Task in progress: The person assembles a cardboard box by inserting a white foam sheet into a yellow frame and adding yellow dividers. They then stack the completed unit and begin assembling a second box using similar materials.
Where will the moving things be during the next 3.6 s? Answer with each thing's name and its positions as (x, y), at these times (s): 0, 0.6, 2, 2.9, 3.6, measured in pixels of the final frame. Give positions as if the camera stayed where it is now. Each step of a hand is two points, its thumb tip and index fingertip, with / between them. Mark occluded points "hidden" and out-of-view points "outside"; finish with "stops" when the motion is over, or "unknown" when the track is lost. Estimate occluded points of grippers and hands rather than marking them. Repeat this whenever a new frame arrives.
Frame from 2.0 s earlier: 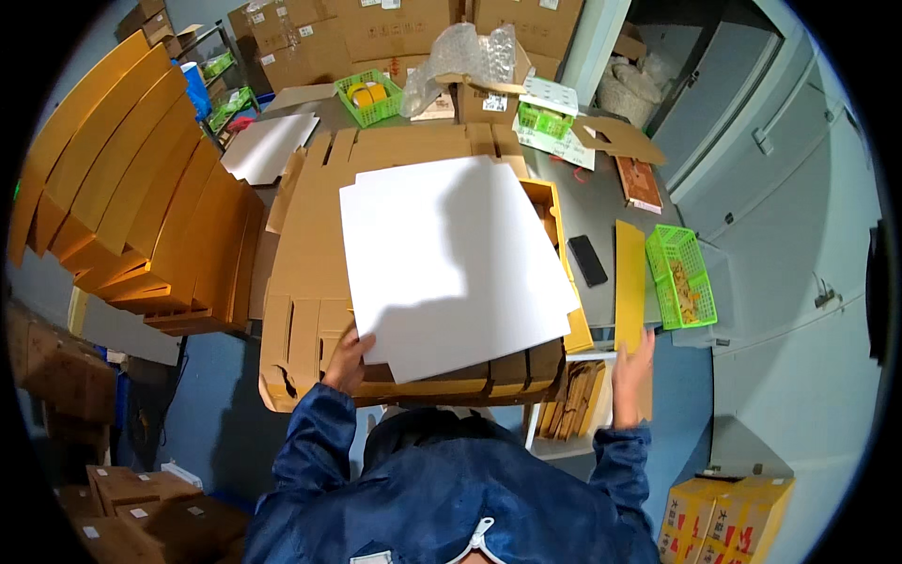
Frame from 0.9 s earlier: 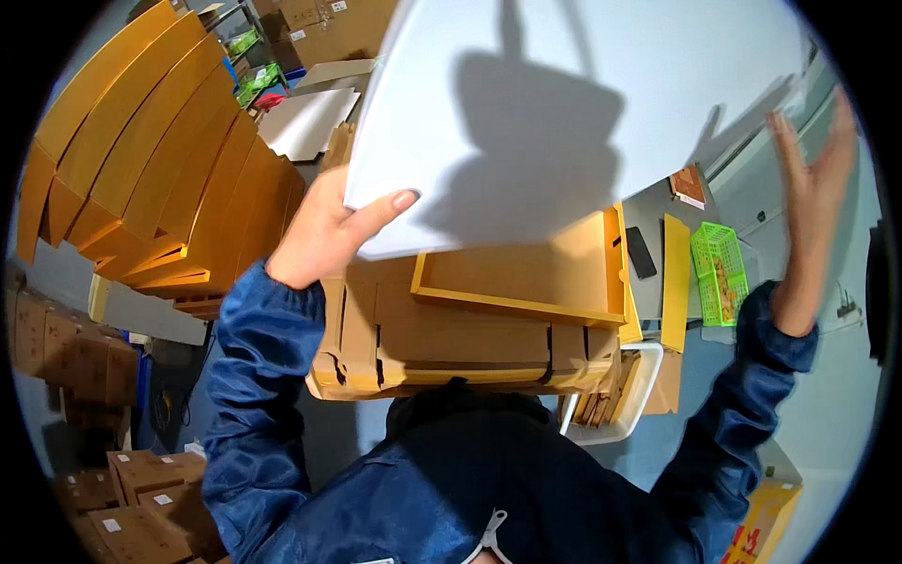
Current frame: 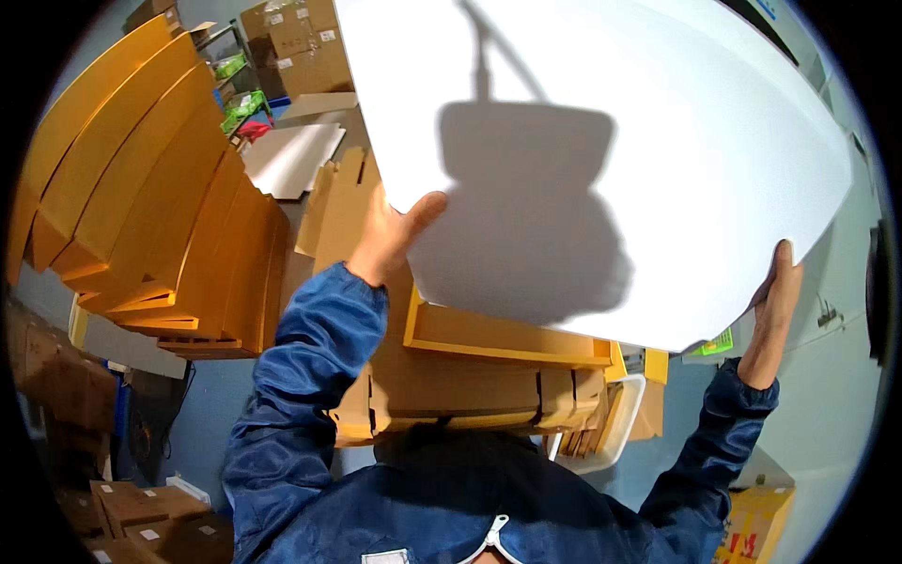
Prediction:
white foam sheet: (592, 162) (593, 147) (553, 260) (532, 313) (536, 315)
yellow cardboard box tray: (507, 331) (507, 331) (507, 331) (507, 331) (542, 316)
left hand: (445, 195)/(437, 168) (413, 96)/(438, 83) (450, 205)/(440, 175) (455, 243)/(454, 237) (454, 244)/(449, 239)
right hand: (790, 244)/(784, 234) (754, 246)/(735, 219) (626, 279)/(615, 281) (597, 253)/(600, 244) (596, 253)/(599, 256)

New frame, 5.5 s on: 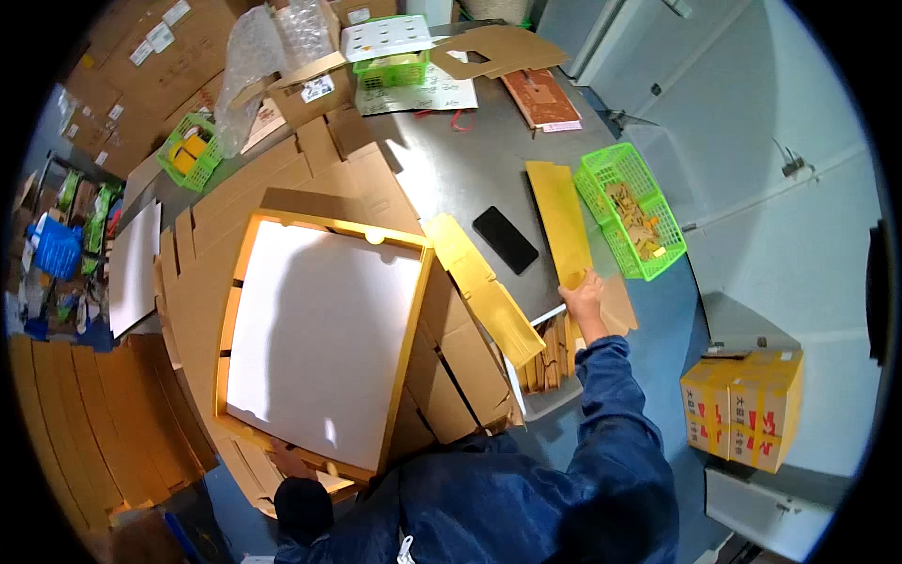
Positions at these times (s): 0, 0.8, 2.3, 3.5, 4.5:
white foam sheet: (321, 338) (309, 316) stops
yellow cardboard box tray: (324, 343) (313, 317) stops
yellow cardboard divider strip: (561, 226) (262, 435) (331, 439) (519, 395) (629, 331)
left hand: (270, 435)/(274, 430) (362, 439)/(360, 420) (414, 469)/(414, 447) (506, 372)/(521, 370) (602, 298)/(605, 297)
right hand: (559, 287)/(585, 266) (386, 461)/(360, 423) (334, 440)/(323, 415) (523, 382)/(512, 362) (624, 336)/(636, 309)

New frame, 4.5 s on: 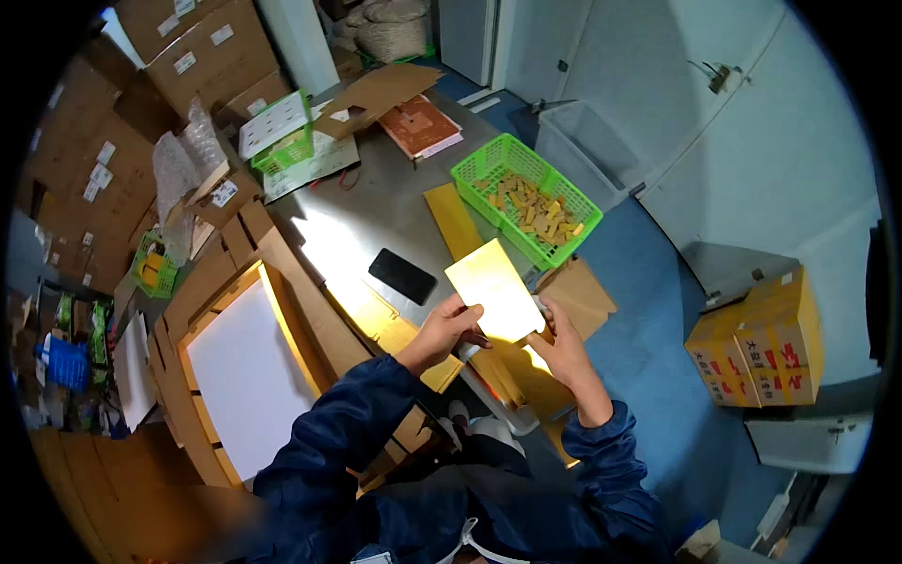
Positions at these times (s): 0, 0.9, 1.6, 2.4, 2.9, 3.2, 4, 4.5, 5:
yellow cardboard divider strip: (514, 331) (339, 421) (277, 478) (255, 482) (253, 475) (250, 476) (286, 474) (289, 494) (277, 476)
left hand: (480, 306)/(490, 303) (333, 439)/(333, 416) (240, 487)/(242, 473) (187, 478)/(190, 464) (299, 479)/(300, 459) (295, 480)/(296, 464) (268, 513)/(228, 490) (309, 498)/(299, 486) (270, 506)/(233, 465)
right hand: (528, 336)/(539, 303) (353, 418)/(341, 406) (339, 493)/(323, 459) (355, 501)/(334, 455) (323, 487)/(286, 447) (327, 487)/(289, 443) (377, 434)/(365, 428) (351, 485)/(322, 463) (370, 468)/(360, 453)

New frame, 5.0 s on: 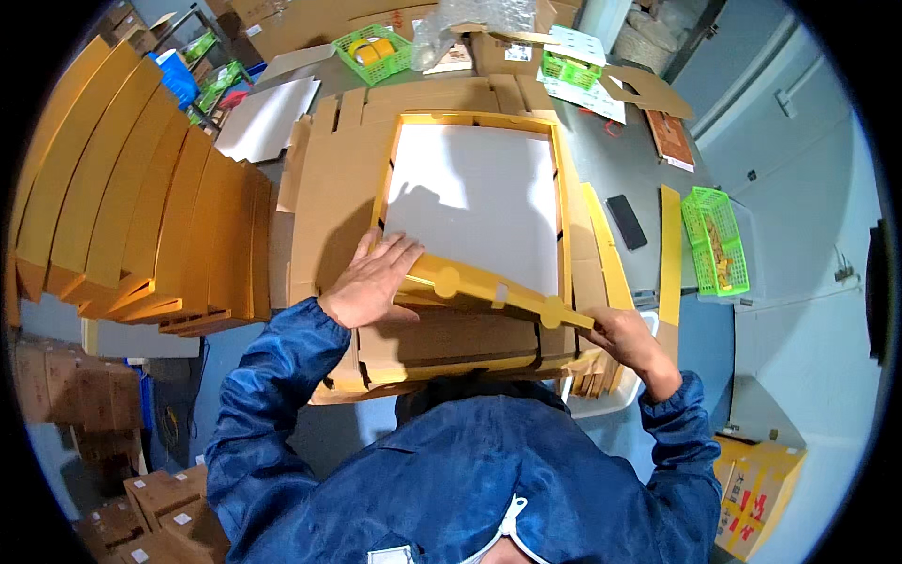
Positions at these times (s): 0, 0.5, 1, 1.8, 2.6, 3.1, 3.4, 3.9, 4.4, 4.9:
white foam sheet: (472, 204) (472, 204) (466, 210) (465, 259) stops
yellow cardboard box tray: (472, 209) (472, 209) (467, 210) (467, 261) stops
yellow cardboard divider strip: (472, 289) (499, 306) (534, 290) (555, 297) (507, 317) (471, 320) (471, 317) (464, 311) (456, 336) (465, 311)
left hand: (417, 317)/(422, 248) (411, 307)/(412, 297) (366, 270)/(382, 252) (497, 330)/(490, 307) (409, 322)/(411, 311) (371, 323)/(372, 314) (366, 321)/(374, 305) (356, 298)/(365, 275) (352, 290)/(365, 268) (372, 295)/(378, 278)
right hand: (583, 333)/(580, 316) (558, 331)/(558, 280) (545, 302)/(550, 292) (519, 311)/(512, 297) (530, 322)/(534, 314) (566, 345)/(561, 305) (578, 328)/(572, 315) (559, 348)/(558, 317) (545, 392)/(517, 363) (553, 356)/(544, 321)

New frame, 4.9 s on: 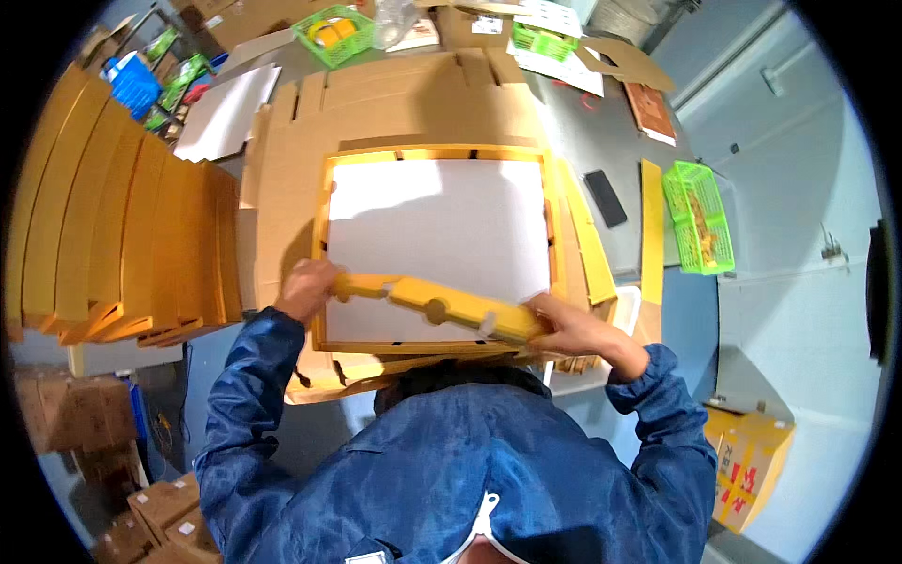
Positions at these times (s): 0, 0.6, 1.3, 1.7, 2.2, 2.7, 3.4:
yellow cardboard divider strip: (437, 303) (457, 281) (351, 234) (352, 246) (346, 248) (439, 255) (430, 234)
left hand: (341, 290)/(345, 272) (371, 283)/(367, 279) (345, 268)/(329, 249) (344, 266)/(332, 254) (341, 268)/(332, 257) (460, 267)/(458, 238) (515, 245)/(513, 244)
right hand: (530, 349)/(520, 311) (379, 286)/(377, 275) (364, 241)/(372, 239) (365, 249)/(369, 246) (359, 252)/(362, 248) (553, 225)/(560, 208) (540, 296)/(549, 277)

